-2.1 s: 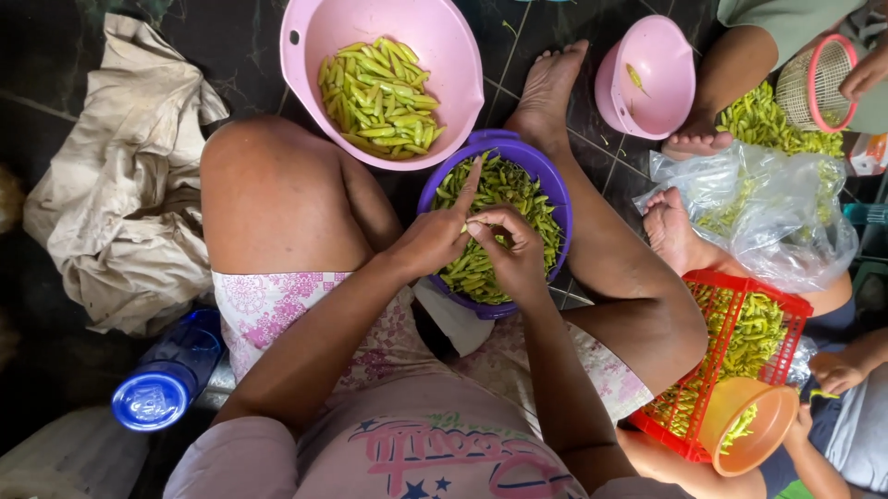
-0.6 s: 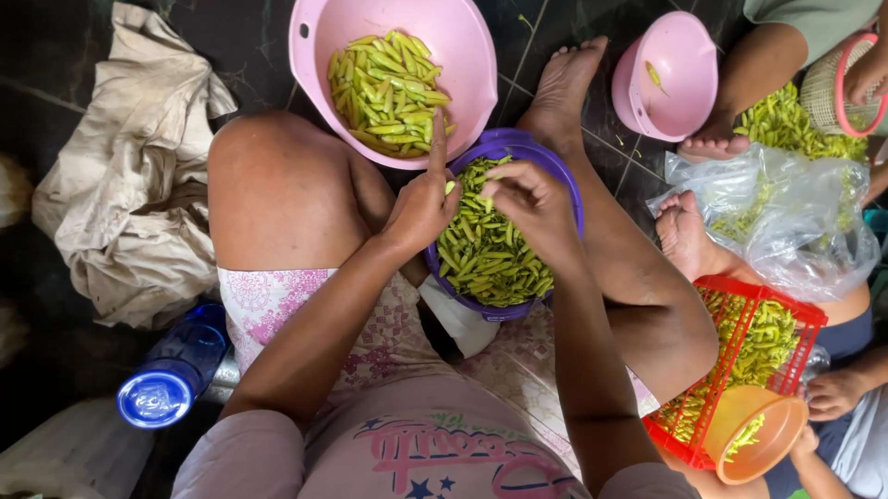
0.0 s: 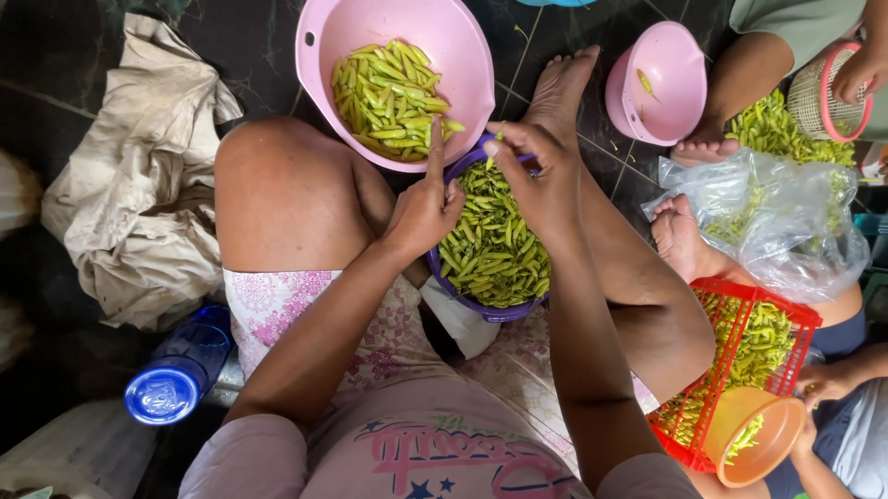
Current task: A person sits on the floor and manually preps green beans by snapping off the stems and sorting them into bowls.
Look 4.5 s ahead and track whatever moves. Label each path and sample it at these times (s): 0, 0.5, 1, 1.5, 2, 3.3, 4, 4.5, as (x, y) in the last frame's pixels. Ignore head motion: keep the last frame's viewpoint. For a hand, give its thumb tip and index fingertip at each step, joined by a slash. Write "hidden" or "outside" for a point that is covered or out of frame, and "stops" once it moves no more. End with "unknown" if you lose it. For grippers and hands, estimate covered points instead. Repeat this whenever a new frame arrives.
green pod: (493, 152) (476, 222) (474, 235) (456, 211) hidden hidden hidden hidden
green pod: hidden hidden hidden hidden (535, 224) (496, 240) (461, 160) hidden
left hand: (453, 183)/(434, 118) (480, 229)/(487, 171) (472, 230)/(485, 174) (456, 209)/(449, 145) (447, 143)/(362, 86) (483, 231)/(493, 228) (457, 165)/(467, 159) (427, 133)/(436, 112)
right hand: (488, 144)/(491, 124) (477, 219)/(480, 213) (505, 244)/(500, 240) (521, 217)/(529, 210) (537, 227)/(542, 216) (515, 246)/(511, 240) (547, 229)/(541, 217) (530, 217)/(530, 212)

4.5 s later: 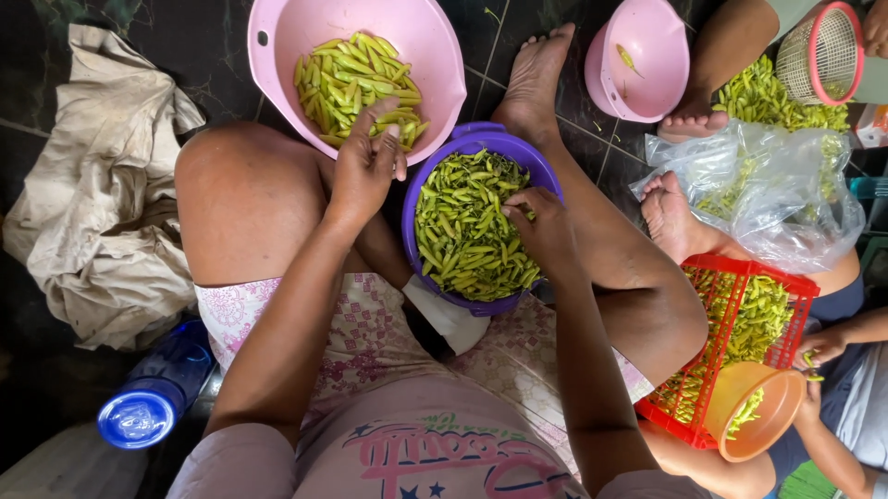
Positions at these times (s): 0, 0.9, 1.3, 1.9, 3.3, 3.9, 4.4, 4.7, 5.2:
green pod: hidden (461, 192) (468, 218) (439, 168) hidden hidden hidden hidden hidden
green pod: hidden hidden hidden hidden (450, 198) (428, 167) hidden hidden hidden
green pod: hidden hidden hidden hidden hidden hidden (491, 195) (488, 203) (463, 188)
left hand: (391, 129)/(399, 106) (462, 199)/(466, 192) (468, 220)/(476, 215) (437, 181)/(439, 169) (449, 196)/(454, 189) (437, 177)/(434, 168) (407, 145)/(386, 102) (459, 191)/(468, 158) (458, 194)/(465, 186)
right hand: (509, 205)/(509, 200) (478, 188)/(480, 187) (492, 215)/(489, 220) (508, 216)/(502, 209) (471, 208)/(470, 209) (533, 194)/(528, 172) (498, 190)/(498, 183) (512, 199)/(511, 194) (483, 182)/(481, 179)

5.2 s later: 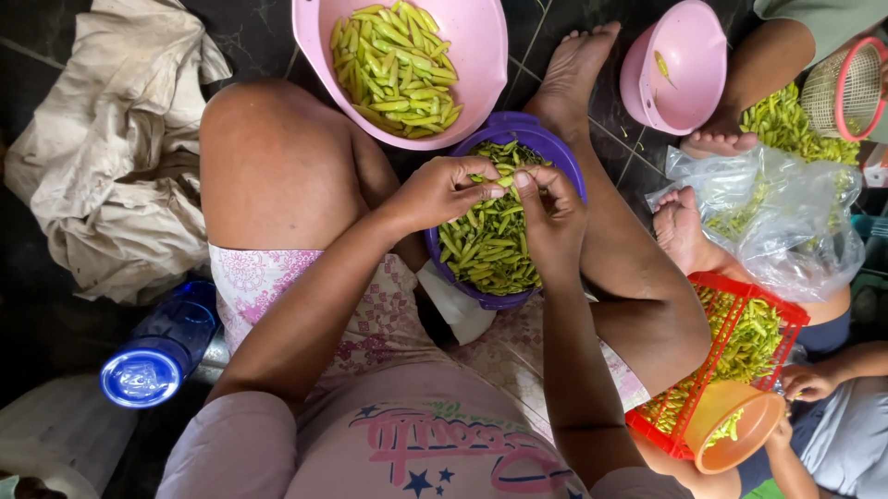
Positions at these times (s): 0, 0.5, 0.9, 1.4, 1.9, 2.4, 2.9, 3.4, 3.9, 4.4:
green pod: (498, 182) (479, 148) (450, 131) hidden hidden hidden hidden hidden hidden hidden
green pod: hidden hidden hidden (512, 206) (499, 211) (491, 230) (466, 179) (442, 133) hidden hidden
green pod: hidden hidden hidden hidden hidden hidden hidden (577, 177) (508, 191) (485, 190)
left hand: (493, 186)/(498, 180) (468, 163)/(478, 152) (449, 155)/(454, 117) (497, 207)/(513, 173) (495, 211)/(501, 204) (488, 221)/(491, 216) (470, 186)/(474, 181) (453, 142)/(452, 128) (486, 196)/(503, 182) (486, 190)/(491, 181)
right hand: (522, 178)/(519, 175) (534, 169)/(534, 152) (499, 176)/(497, 167) (531, 216)/(525, 208) (523, 219)/(511, 229) (517, 237)/(508, 255) (560, 194)/(565, 170) (573, 184)/(569, 177) (514, 208)/(506, 206) (503, 204)/(491, 206)

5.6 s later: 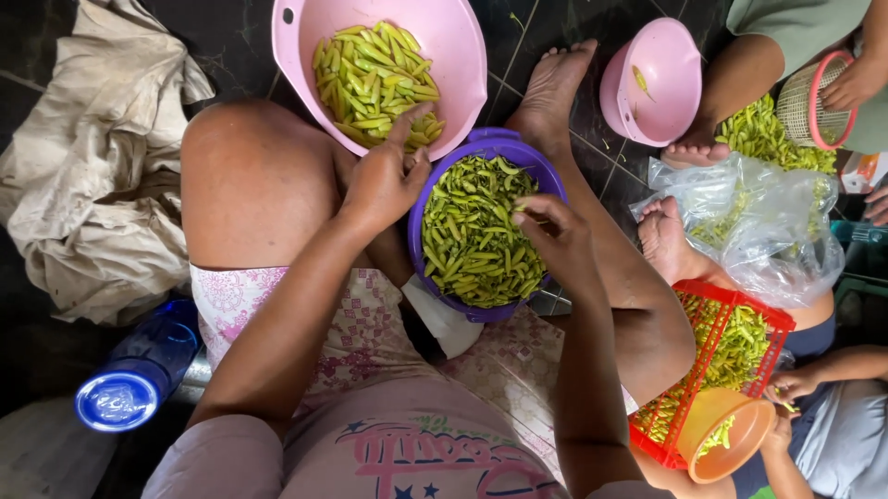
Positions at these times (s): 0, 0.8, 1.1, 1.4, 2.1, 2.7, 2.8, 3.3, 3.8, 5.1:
purple plastic bowl: (487, 226) (487, 226) (487, 226) (487, 226) (487, 226) (487, 226) (487, 226) (501, 209) stops
green pod: (520, 208) (486, 194) (481, 180) (467, 159) (429, 133) (427, 133) (425, 132) (426, 131) (426, 129) (469, 170)
left hand: (423, 157)/(423, 105) (475, 195)/(484, 195) (472, 186)/(478, 178) (459, 171)/(464, 163) (426, 145)/(429, 125) (423, 145)/(434, 124) (422, 146)/(431, 123) (421, 144)/(434, 124) (420, 141)/(432, 119) (471, 186)/(483, 171)
right hand: (517, 215)/(517, 196) (495, 191)/(496, 192) (528, 190)/(530, 177) (459, 225)/(461, 210) (455, 221)/(462, 199) (510, 220)/(516, 195) (486, 233)/(484, 220) (481, 214)/(493, 202) (451, 240)/(449, 223) (481, 194)/(477, 193)

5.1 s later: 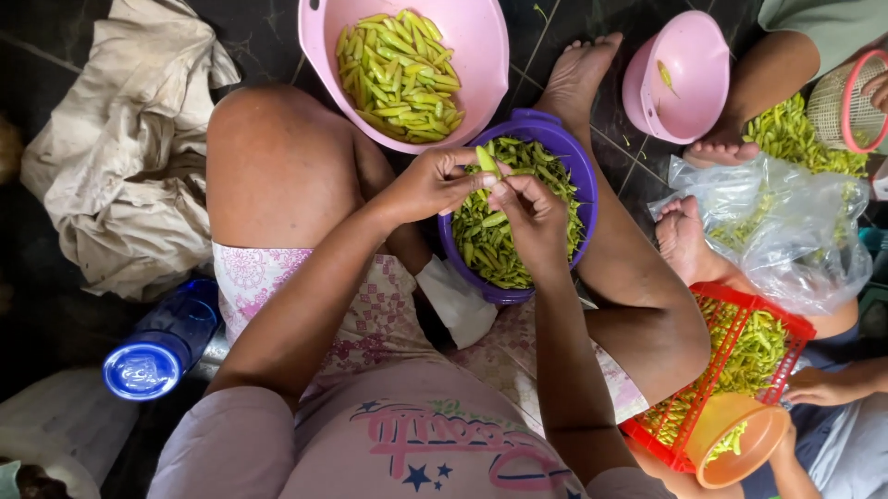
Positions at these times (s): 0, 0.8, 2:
left hand: (487, 178)/(500, 163) (457, 136)/(441, 74) (485, 185)/(500, 171)
right hand: (497, 186)/(493, 186) (485, 232)/(476, 214) (554, 193)/(572, 161)

